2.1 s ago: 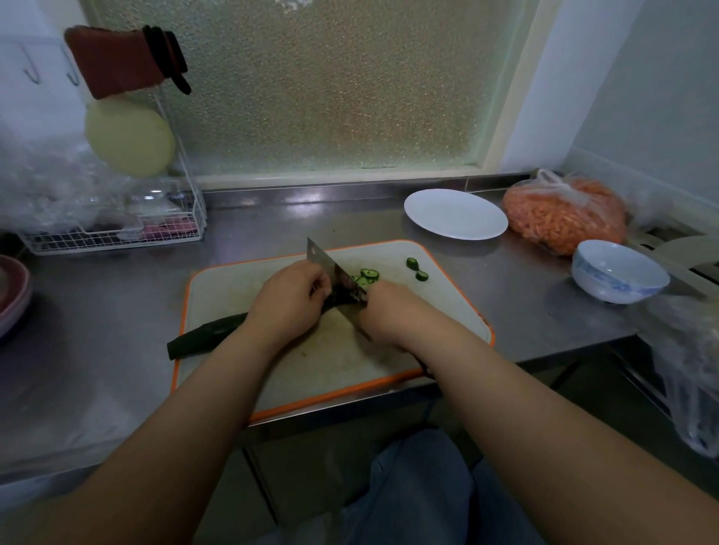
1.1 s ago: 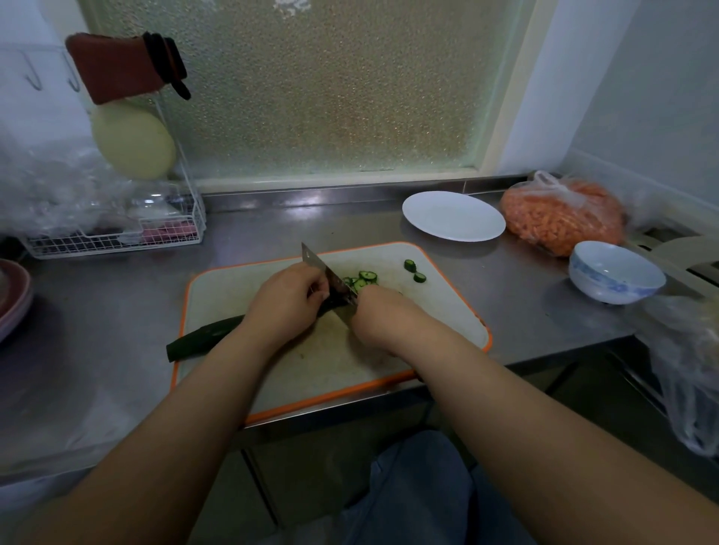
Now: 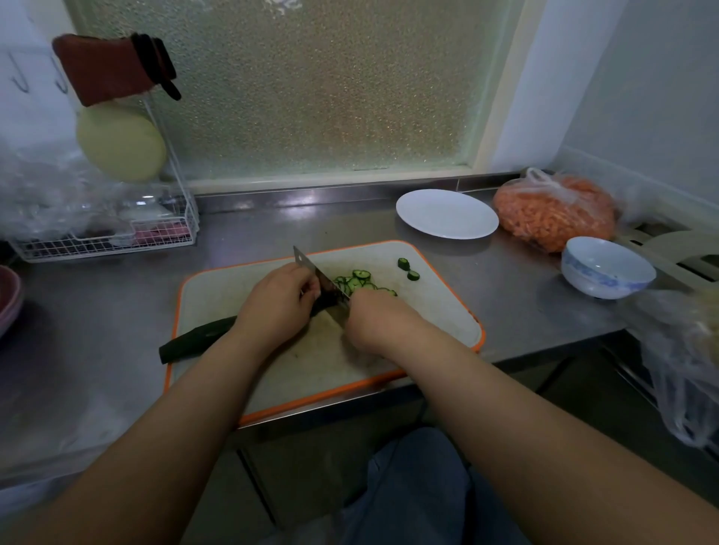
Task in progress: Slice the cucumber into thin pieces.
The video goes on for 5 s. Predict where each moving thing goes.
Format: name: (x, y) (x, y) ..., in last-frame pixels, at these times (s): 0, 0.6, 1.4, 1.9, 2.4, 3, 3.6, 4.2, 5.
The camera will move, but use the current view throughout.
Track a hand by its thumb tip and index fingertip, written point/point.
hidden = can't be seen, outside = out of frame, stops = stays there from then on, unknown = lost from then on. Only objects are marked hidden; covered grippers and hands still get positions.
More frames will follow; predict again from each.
cleaver with black handle: (327, 285) (329, 278) (335, 285) (325, 277) (324, 284) (330, 279) (323, 286) (357, 261) (390, 307)
long dark green cucumber: (230, 328) (230, 329) (229, 329) (229, 328) (228, 329) (229, 329) (228, 329) (238, 326) (247, 322)
pile of thin cucumber slices: (355, 281) (355, 281) (355, 281) (355, 281) (355, 281) (355, 281) (355, 281) (355, 281) (383, 278)
left hand: (313, 291)/(312, 292) (315, 289)/(315, 292) (313, 291)/(312, 292) (313, 290)/(311, 292) (312, 291)/(311, 292) (312, 290)/(311, 292) (311, 292)/(309, 292) (314, 272)/(297, 230) (403, 339)/(412, 275)
right hand: (359, 316)/(357, 312) (365, 306)/(364, 309) (365, 313)/(364, 321) (361, 302)/(358, 305) (357, 317)/(355, 313) (361, 302)/(359, 307) (352, 320)/(352, 319) (381, 267)/(395, 290) (390, 307)/(412, 274)

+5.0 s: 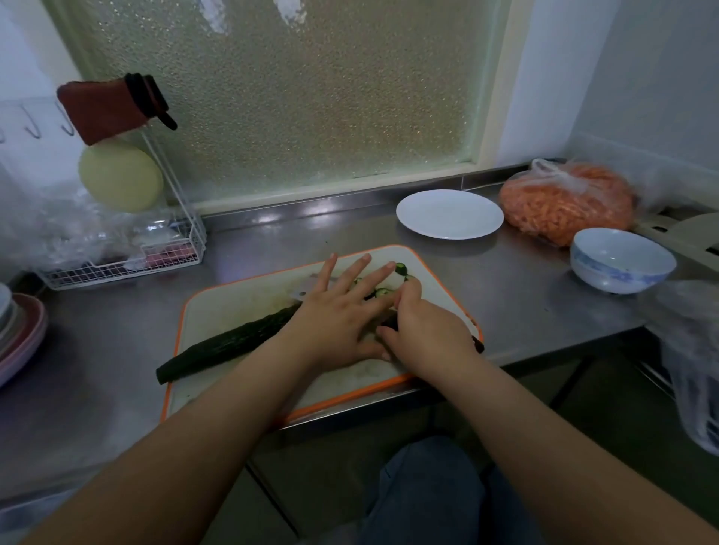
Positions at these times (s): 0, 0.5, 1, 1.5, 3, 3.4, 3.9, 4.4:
cleaver with black handle: (380, 316) (390, 316) (416, 296) (387, 270) (310, 289) (319, 293) (313, 289) (317, 293)
pile of thin cucumber slices: (362, 289) (363, 294) (364, 298) (334, 288) stops
left hand: (394, 348)/(402, 283) (394, 344)/(394, 276) (373, 319)/(356, 264) (307, 297)/(299, 272) (303, 309)/(302, 308) stops
right hand: (379, 317)/(401, 281) (392, 322)/(419, 293) (441, 321)/(470, 300) (418, 273)/(417, 284) (350, 305)/(352, 312) (354, 312)/(359, 317) (355, 305)/(358, 310) (351, 314)/(358, 319)

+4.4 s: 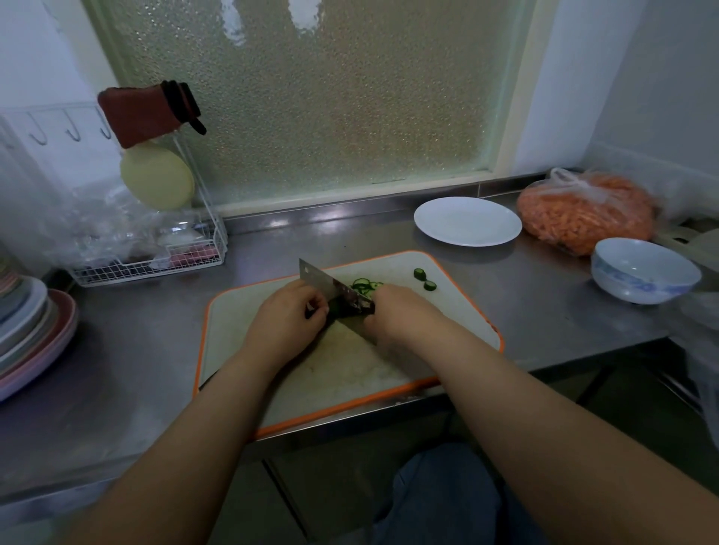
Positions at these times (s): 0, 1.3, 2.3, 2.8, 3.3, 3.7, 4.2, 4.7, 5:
cleaver with black handle: (342, 296) (343, 297) (338, 298) (336, 296) (330, 295) (336, 300) (381, 299) (414, 303) (424, 307)
pile of thin cucumber slices: (363, 289) (363, 289) (363, 289) (363, 289) (363, 289) (363, 289) (379, 292) (386, 296) (390, 298)
left hand: (323, 308)/(321, 311) (322, 309)/(321, 311) (320, 309)/(317, 313) (320, 311)/(321, 314) (320, 310)/(320, 314) (320, 310)/(318, 311) (356, 322)/(378, 264) (402, 332)/(412, 274) (413, 338)/(401, 273)
right hand: (375, 317)/(383, 322) (375, 315)/(384, 321) (365, 320)/(372, 321) (370, 313)/(373, 316) (364, 315)/(366, 316) (367, 317)/(376, 321) (392, 304)/(416, 262) (423, 317)/(443, 279) (447, 324)/(464, 292)

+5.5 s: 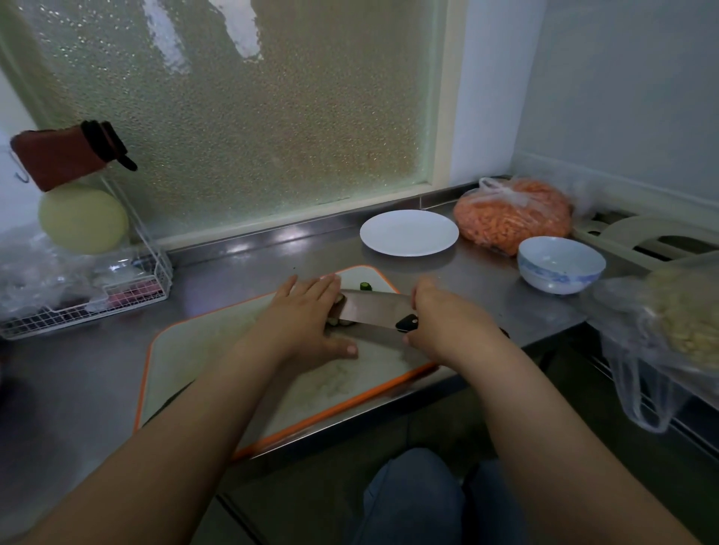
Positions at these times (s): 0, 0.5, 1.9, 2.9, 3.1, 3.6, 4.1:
cleaver with black handle: (377, 310) (380, 287) (265, 318) (271, 322) (267, 323) stops
long dark green cucumber: (207, 376) hidden (200, 388) stops
pile of thin cucumber slices: (336, 318) (325, 313) (277, 321) stops
left hand: (359, 346)/(342, 274) (330, 319)/(317, 294) (262, 338)/(261, 340) stops
right hand: (408, 330)/(417, 299) (412, 307)/(422, 286) (296, 331)/(302, 336) (292, 338)/(305, 340) (293, 344)/(302, 346) (290, 343)/(304, 347) (287, 342)/(300, 342)

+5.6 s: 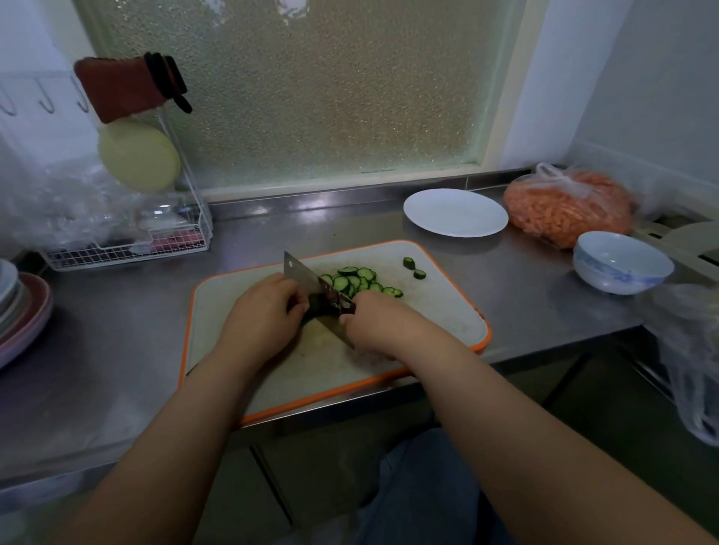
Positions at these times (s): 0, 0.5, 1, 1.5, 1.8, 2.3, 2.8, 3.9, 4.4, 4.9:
cleaver with black handle: (322, 294) (317, 283) (314, 293) (317, 287) (314, 283) (316, 292) (363, 282) (436, 278) (330, 281) (311, 288)
pile of thin cucumber slices: (357, 283) (357, 283) (357, 283) (357, 283) (357, 283) (357, 283) (358, 288) (372, 293) (353, 283) (353, 283)
left hand: (304, 301)/(302, 302) (305, 304)/(305, 305) (304, 308)/(303, 309) (302, 307)/(302, 307) (303, 307)/(304, 308) (301, 305)/(300, 305) (343, 313)/(347, 243) (378, 287)/(354, 264) (301, 310)/(296, 308) (301, 306)/(297, 309)
right hand: (344, 312)/(352, 321) (338, 306)/(351, 312) (334, 321)/(343, 324) (336, 306)/(349, 311) (333, 304)/(346, 307) (332, 313)/(346, 325) (383, 293)/(398, 276) (472, 293)/(487, 268) (358, 312)/(359, 310) (343, 315)/(343, 309)

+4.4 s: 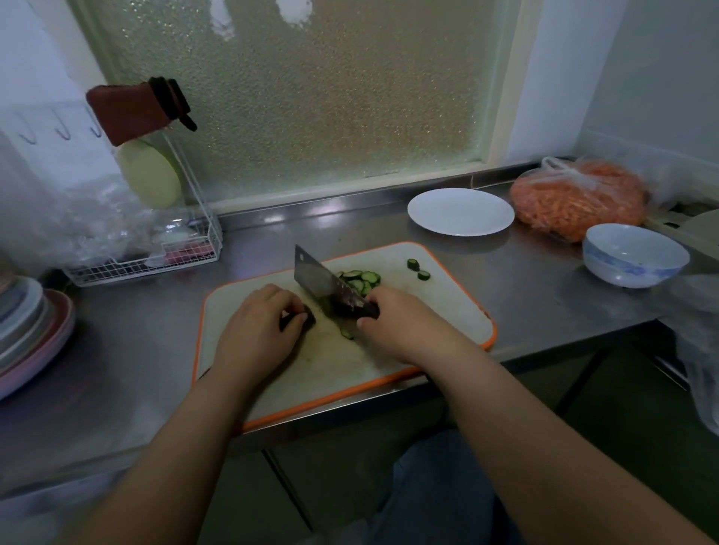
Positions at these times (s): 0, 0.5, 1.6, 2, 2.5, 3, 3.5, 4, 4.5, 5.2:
cleaver with black handle: (330, 287) (311, 294) (308, 295) (309, 299) (306, 293) (307, 299) (303, 294) (304, 301) (306, 295) (319, 302)
right hand: (358, 316)/(360, 314) (343, 319)/(343, 314) (336, 322)/(340, 317) (333, 329)/(337, 326) (334, 320)/(338, 317) (330, 330)/(335, 325) (333, 323)/(337, 319) (328, 332)/(334, 330) (329, 323)/(338, 319) (337, 320)/(348, 322)

